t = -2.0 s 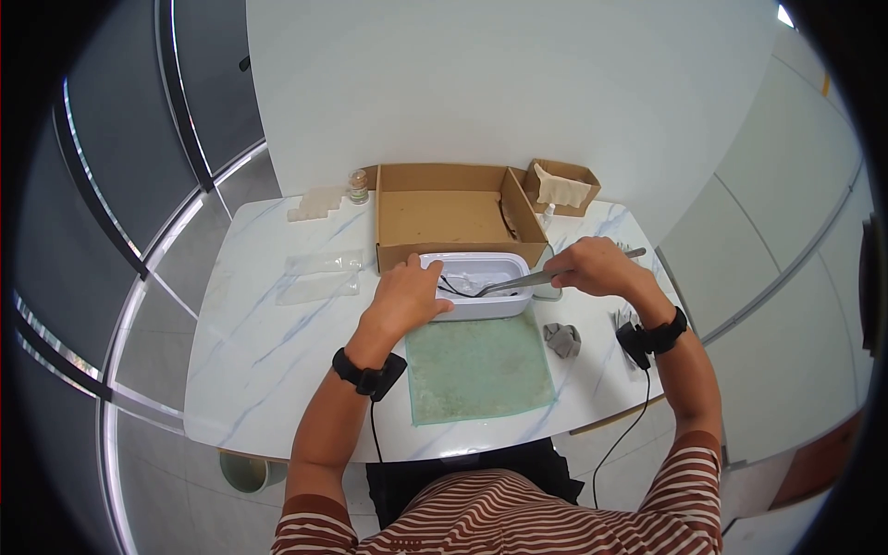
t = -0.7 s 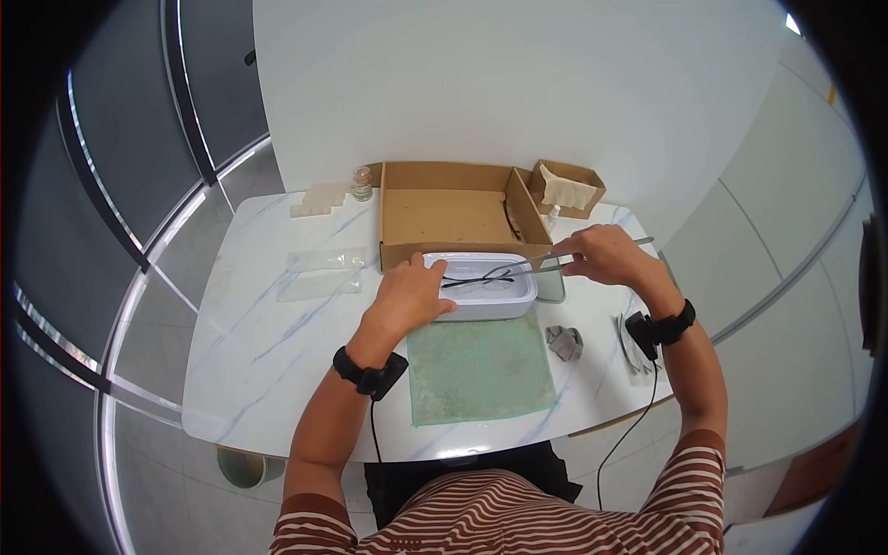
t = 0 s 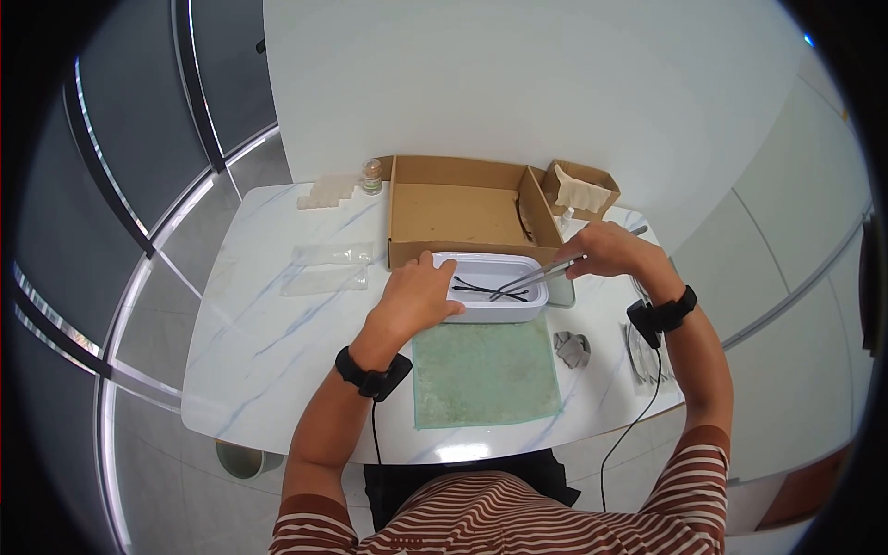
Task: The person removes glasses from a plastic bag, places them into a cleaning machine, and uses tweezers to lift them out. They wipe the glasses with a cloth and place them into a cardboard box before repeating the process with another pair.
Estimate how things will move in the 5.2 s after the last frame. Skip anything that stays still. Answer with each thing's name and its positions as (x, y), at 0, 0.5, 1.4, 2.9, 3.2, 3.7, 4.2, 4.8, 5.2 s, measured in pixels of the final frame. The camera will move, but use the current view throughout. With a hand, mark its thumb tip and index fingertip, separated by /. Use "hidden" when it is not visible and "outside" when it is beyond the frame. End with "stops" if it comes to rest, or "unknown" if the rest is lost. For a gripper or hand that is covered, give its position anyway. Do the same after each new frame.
black-armed glasses: (490, 290) (495, 282) (489, 284) (521, 194) (505, 203) (504, 208) (511, 210) (513, 230) (497, 252)
long metal tweezers: (565, 262) (568, 247) (561, 255) (565, 254) (562, 258) (561, 260) (558, 262) (559, 266) (557, 283)
right hand: (574, 277)/(560, 262) (576, 255)/(565, 247) (570, 266)/(560, 257) (568, 273)/(562, 255) (571, 279)/(563, 264) (570, 282)/(562, 267) (567, 283)/(557, 269) (575, 291)/(568, 278) (565, 303)/(560, 292)

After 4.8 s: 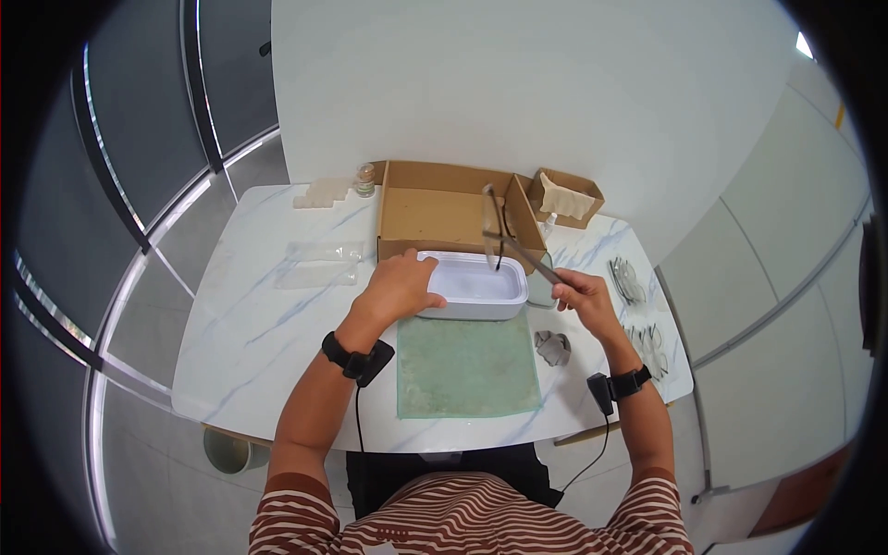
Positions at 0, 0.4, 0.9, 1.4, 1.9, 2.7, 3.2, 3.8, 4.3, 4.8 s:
black-armed glasses: (494, 230) (480, 252) (462, 353) (464, 352) (466, 350) (457, 350) (455, 349) (463, 366) (460, 371) (471, 341)
long metal tweezers: (538, 265) (536, 282) (537, 344) (579, 286) (571, 300) (576, 309) stops
small grey cloth: (552, 347) (552, 347) (552, 347) (552, 347) (552, 347) (495, 350) (472, 345) (517, 336) (525, 343) (482, 340)
left hand: (439, 304)/(430, 266) (437, 304)/(430, 266) (435, 306)/(430, 266) (437, 305)/(432, 263) (440, 346)/(437, 327) (452, 363)/(443, 355) (450, 362)/(445, 356) (460, 377)/(457, 371) (471, 349)/(480, 349) (476, 353)/(466, 348)
right hand: (553, 288)/(547, 277) (544, 301)/(540, 290) (547, 356)/(541, 338) (577, 299)/(585, 292) (567, 314)/(573, 304) (506, 350)/(505, 342) (486, 348)/(484, 335) (529, 339)/(521, 328) (536, 348)/(530, 338) (496, 352)/(492, 339)

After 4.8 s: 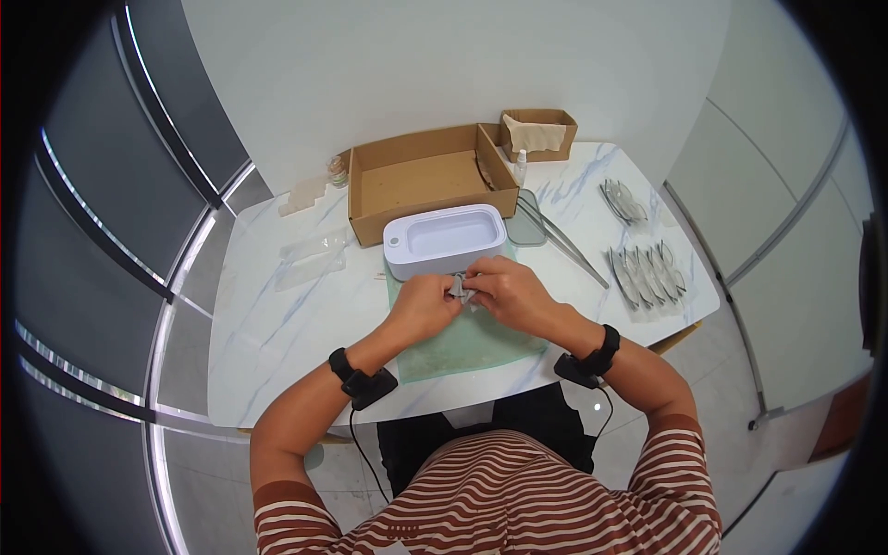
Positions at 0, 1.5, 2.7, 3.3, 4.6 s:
black-armed glasses: (457, 294) (465, 315) (476, 294) stops
small grey cloth: (461, 290) (485, 311) (526, 289) (522, 288) (489, 299)
left hand: (458, 304)/(450, 301) (450, 321)/(446, 314) (442, 300)/(442, 290) (449, 307)/(449, 297) (464, 309)/(464, 294)
right hand: (476, 299)/(467, 286) (485, 318)/(481, 309) (521, 261)/(514, 267) (517, 290)/(520, 281) (505, 298)/(493, 292)

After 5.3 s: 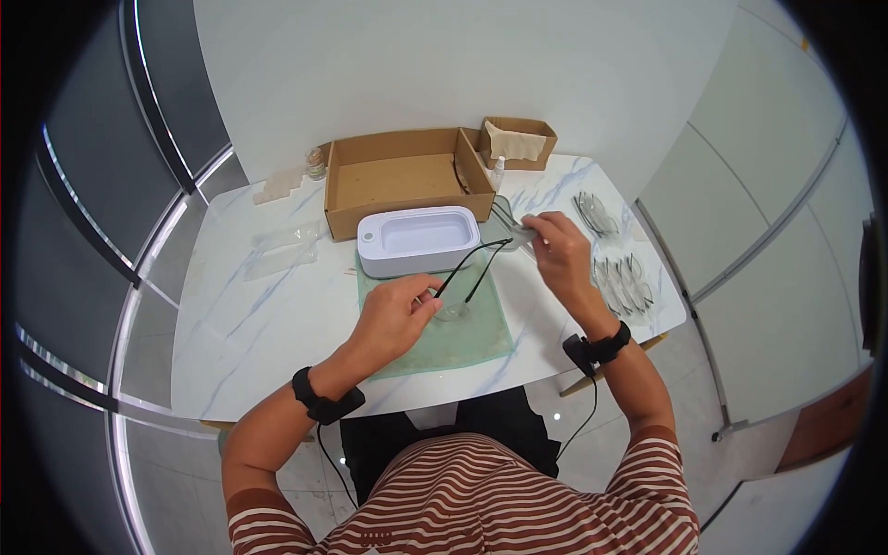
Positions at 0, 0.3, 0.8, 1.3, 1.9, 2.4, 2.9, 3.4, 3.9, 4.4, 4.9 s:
black-armed glasses: (452, 301) (459, 291) (452, 292) (454, 302) (449, 308) (443, 307) (443, 307) (442, 305) (451, 305) (434, 187) (445, 195)
small grey cloth: (523, 236) (498, 283) (462, 272) (498, 248) (464, 308) (447, 324) (503, 327) (485, 333) (481, 326) (500, 166) (470, 150)
left hand: (436, 305)/(438, 288) (443, 307)/(446, 283) (439, 311)/(435, 300) (429, 312)/(430, 299) (431, 317)/(435, 305) (429, 319)/(431, 306) (398, 315)/(413, 304) (397, 318)/(408, 313) (435, 313)/(431, 307) (434, 191)/(442, 193) (442, 200)/(452, 202)
right hand: (539, 233)/(528, 219) (500, 286)/(496, 269) (471, 273)/(466, 264) (501, 253)/(494, 238) (474, 309)/(461, 303) (457, 319)/(449, 298) (512, 320)/(491, 297) (487, 330)/(463, 294) (491, 323)/(465, 298) (515, 164)/(507, 143) (488, 152)/(481, 137)

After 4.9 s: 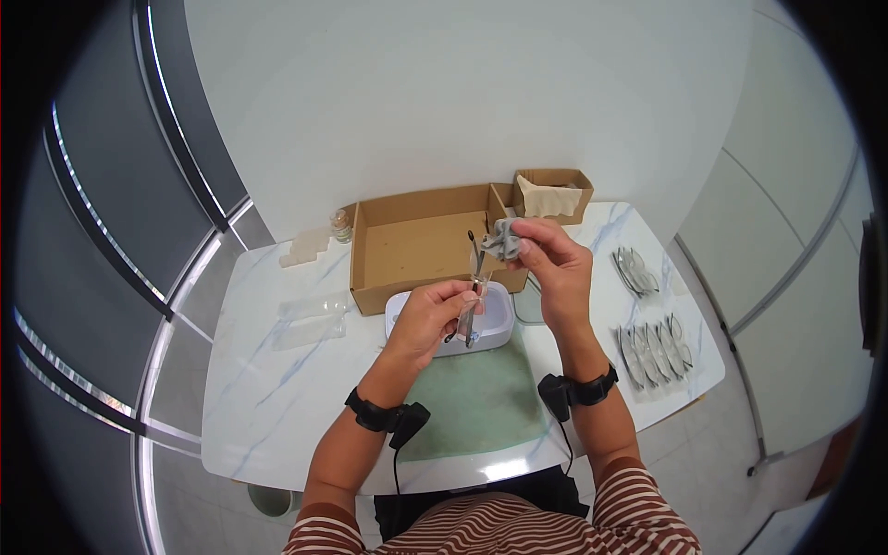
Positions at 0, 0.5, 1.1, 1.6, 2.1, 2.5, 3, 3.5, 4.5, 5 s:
black-armed glasses: (475, 286) (471, 295) (438, 273) (419, 269) (401, 258) (394, 255) (438, 271) (441, 273) (413, 263) (461, 208)
small grey cloth: (501, 240) (475, 256) (439, 291) (438, 297) (463, 307) (547, 331) (501, 299) (459, 294) (540, 355) (540, 355)
left hand: (472, 293)/(483, 292) (470, 297)/(481, 298) (434, 278)/(449, 275) (418, 267)/(426, 265) (399, 260)/(408, 258) (392, 253)/(403, 249) (436, 275)/(447, 271) (440, 275)/(454, 270) (413, 262)/(419, 251) (457, 212)/(455, 211)
right hand: (521, 243)/(513, 224) (492, 266)/(479, 253) (468, 306)/(448, 306) (464, 316)/(444, 314) (479, 313)/(461, 304) (554, 333)/(542, 322) (510, 312)/(499, 299) (467, 306)/(456, 300) (545, 297)/(540, 291) (517, 254)/(515, 246)

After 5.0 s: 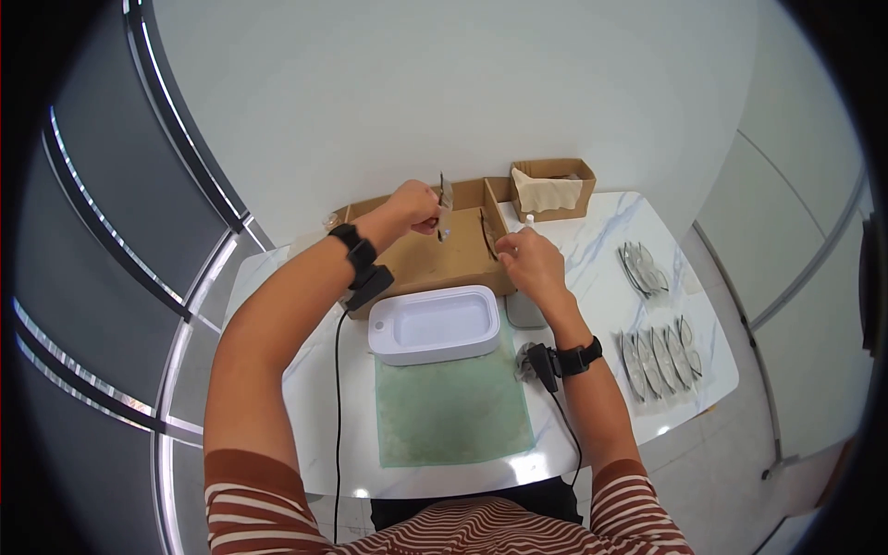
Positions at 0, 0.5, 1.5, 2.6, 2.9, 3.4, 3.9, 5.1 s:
black-armed glasses: (444, 208) (472, 247) (479, 245) (480, 239) (480, 239) (480, 239) (480, 239) hidden
glasses in a clear plastic bag: (652, 268) (652, 268) (652, 268) (652, 268) (652, 268) (652, 268) (649, 265) (372, 267)
left hand: (441, 212)/(439, 212) (466, 243)/(466, 249) (471, 244)/(471, 252) (550, 294)/(540, 334) (599, 325)/(578, 354) (634, 308)/(640, 307) (606, 318)/(613, 318) (337, 260)/(357, 261)
right hand: (505, 255)/(503, 247) (504, 256)/(503, 246) (503, 253)/(503, 244) (535, 343)/(539, 337) (630, 324)/(631, 317) (656, 282)/(660, 276) (658, 277)/(659, 271) (415, 262)/(415, 261)

